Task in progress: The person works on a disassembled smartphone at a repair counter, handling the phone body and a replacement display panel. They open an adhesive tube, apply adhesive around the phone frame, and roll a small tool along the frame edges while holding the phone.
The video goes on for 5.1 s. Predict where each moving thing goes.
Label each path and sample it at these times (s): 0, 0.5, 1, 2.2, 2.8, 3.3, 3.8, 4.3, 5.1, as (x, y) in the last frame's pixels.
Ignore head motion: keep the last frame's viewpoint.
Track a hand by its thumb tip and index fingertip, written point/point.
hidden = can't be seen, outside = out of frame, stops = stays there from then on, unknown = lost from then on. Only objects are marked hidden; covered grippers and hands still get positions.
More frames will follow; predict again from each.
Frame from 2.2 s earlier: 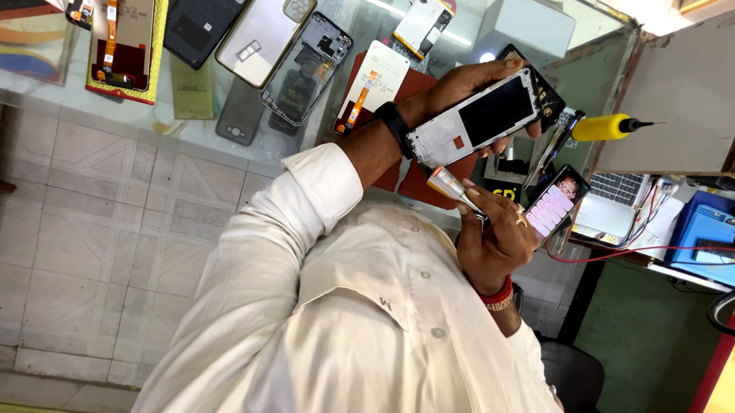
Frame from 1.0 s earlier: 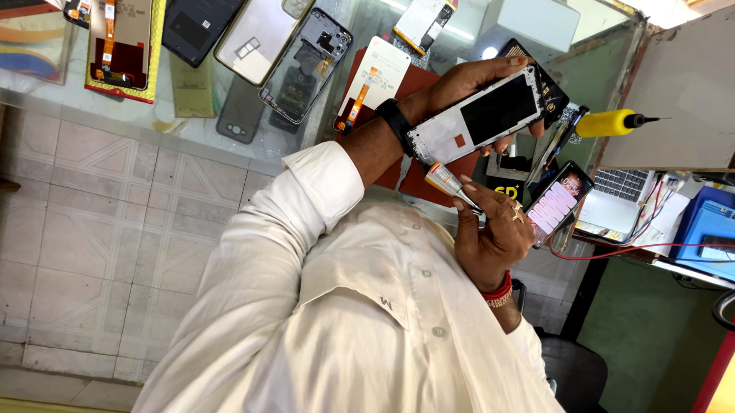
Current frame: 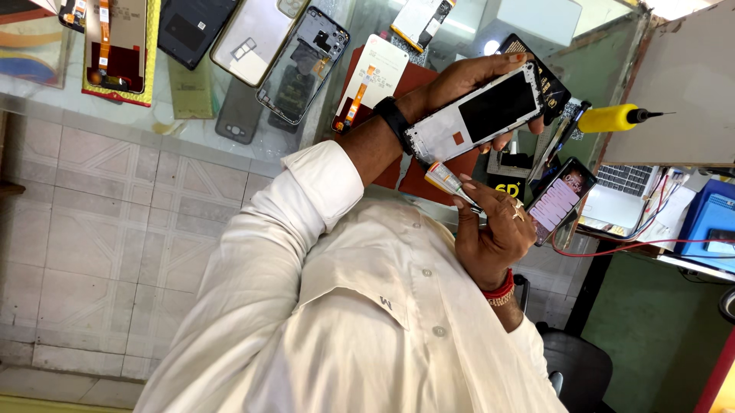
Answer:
yellow and silver adhesive tube: (449, 182) (453, 183) (452, 183) (456, 189) (457, 188) (457, 189) (457, 190) (459, 191) (475, 184)
left hand: (516, 52)/(542, 92) (518, 53)/(545, 95) (519, 53)/(545, 90) (522, 56)/(545, 95) (526, 58)/(547, 98) (525, 59)/(538, 92) (526, 60)/(534, 92) (524, 63)/(537, 90) (511, 46)/(534, 62)
right hand: (459, 192)/(469, 188) (461, 192)/(473, 191) (461, 192)/(471, 190) (465, 196)/(475, 194) (468, 198)/(476, 195) (469, 200)/(476, 197) (469, 199)/(477, 197) (471, 200)/(479, 197) (485, 193)/(494, 190)

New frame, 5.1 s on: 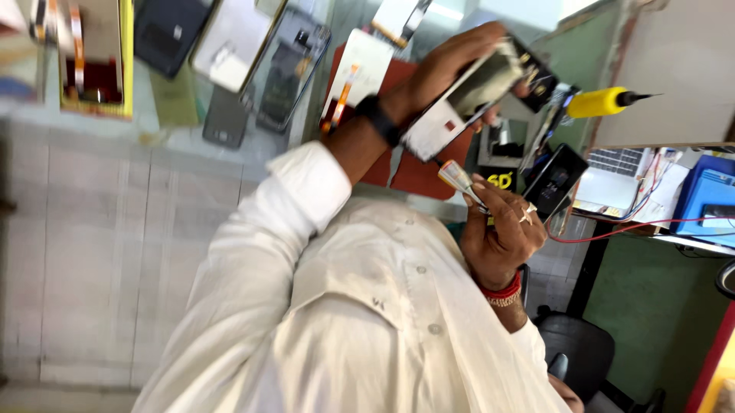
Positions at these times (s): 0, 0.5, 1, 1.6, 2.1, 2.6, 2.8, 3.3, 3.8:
silver phone frame with black patch: (463, 102) (445, 119) (457, 129) stops
yellow and silver adhesive tube: (459, 181) (525, 116) (507, 111) (502, 111) (502, 109) (502, 109) (502, 107) (505, 109) (509, 106)
left hand: (487, 38)/(513, 52) (417, 41)/(485, 47) (424, 60)/(463, 67) (420, 67)/(465, 67) (426, 63)/(469, 66) (426, 65)/(468, 69) stops
right hand: (470, 189)/(478, 187) (528, 138)/(547, 132) (508, 134)/(528, 126) (504, 132)/(523, 124) (503, 130)/(522, 124) (502, 129)/(521, 123) (503, 129)/(519, 122) (508, 130)/(522, 123) (513, 131)/(525, 120)

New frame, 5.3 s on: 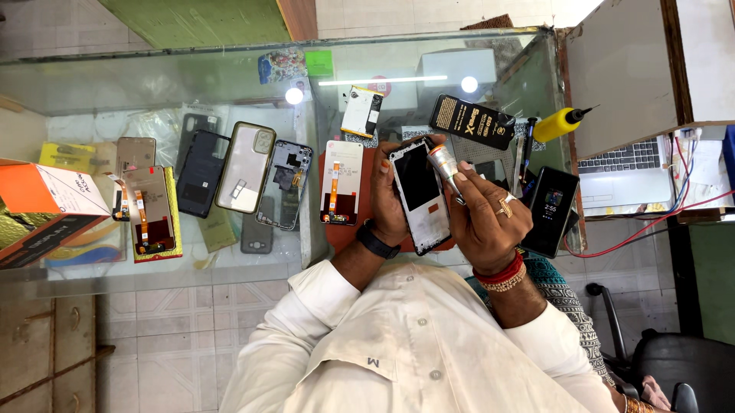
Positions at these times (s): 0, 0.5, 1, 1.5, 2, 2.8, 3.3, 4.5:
silver phone frame with black patch: (421, 195) (420, 196) (420, 193) (417, 192) (416, 190) (413, 189) stops
yellow and silver adhesive tube: (446, 168) (444, 167) (440, 166) (437, 169) (436, 170) (437, 179) (438, 183) (446, 188)
left hand: (381, 160)/(411, 153) (382, 162)/(409, 152) (383, 163)/(407, 151) (383, 163)/(403, 151) (380, 163)/(401, 148) (376, 164)/(400, 143) stops
right hand: (457, 181)/(460, 175) (455, 182)/(456, 174) (453, 184)/(453, 172) (445, 183)/(449, 177) (445, 187)/(449, 178) (447, 192)/(447, 183) (449, 199)/(449, 189) (461, 202)/(458, 194)

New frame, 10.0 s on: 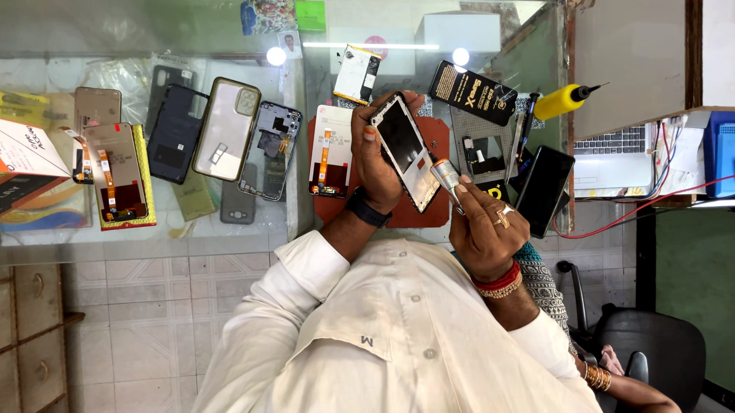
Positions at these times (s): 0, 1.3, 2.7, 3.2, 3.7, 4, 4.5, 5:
silver phone frame with black patch: (404, 153) (400, 150) (392, 146) (393, 147) (393, 147) (394, 147) (389, 145) (380, 146)
yellow and silver adhesive tube: (449, 179) (449, 187) (447, 194) (450, 197) (453, 199) (453, 200) (458, 211) (494, 211)
left hand: (366, 129)/(389, 107) (361, 129)/(383, 106) (353, 126)/(375, 102) (354, 128)/(377, 102) (353, 129)/(376, 103) (353, 130)/(376, 104) (346, 128)/(372, 99) (328, 112)/(369, 86)
right hand: (461, 192)/(460, 185) (462, 200)/(461, 194) (456, 205)/(459, 201) (459, 208)/(461, 204) (464, 210)/(466, 206) (465, 212)/(467, 208) (473, 224)/(476, 218) (513, 217)/(500, 208)

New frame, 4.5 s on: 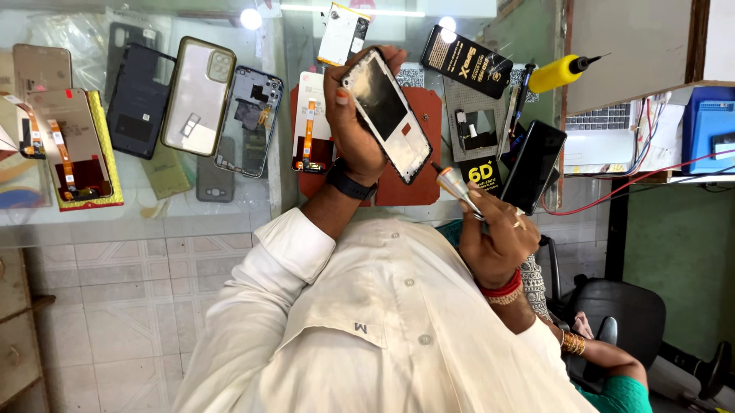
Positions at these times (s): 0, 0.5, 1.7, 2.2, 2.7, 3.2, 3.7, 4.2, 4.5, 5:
silver phone frame with black patch: (386, 115) (374, 117) (338, 137) (183, 128) (129, 116) (137, 109) (142, 107) (136, 107) (123, 110) (91, 126)
yellow and silver adhesive tube: (457, 187) (493, 187) (481, 198) (485, 213) (487, 263) (480, 287) (508, 294) (516, 309) (531, 337) hidden
left hand: (339, 94)/(366, 63) (317, 77)/(362, 49) (287, 84)/(348, 69) (115, 76)/(181, 55) (36, 61)/(125, 39) (45, 58)/(122, 30) (45, 61)/(124, 28) (45, 64)/(93, 40) (28, 61)/(108, 37) (13, 72)/(82, 56)
right hand: (472, 201)/(476, 194) (511, 194)/(498, 184) (475, 205)/(488, 187) (494, 227)/(479, 201) (478, 251)/(481, 251) (482, 271)/(476, 271) (510, 278)/(511, 280) (522, 289)/(515, 286) (503, 300)/(503, 298) (234, 173)/(239, 144)

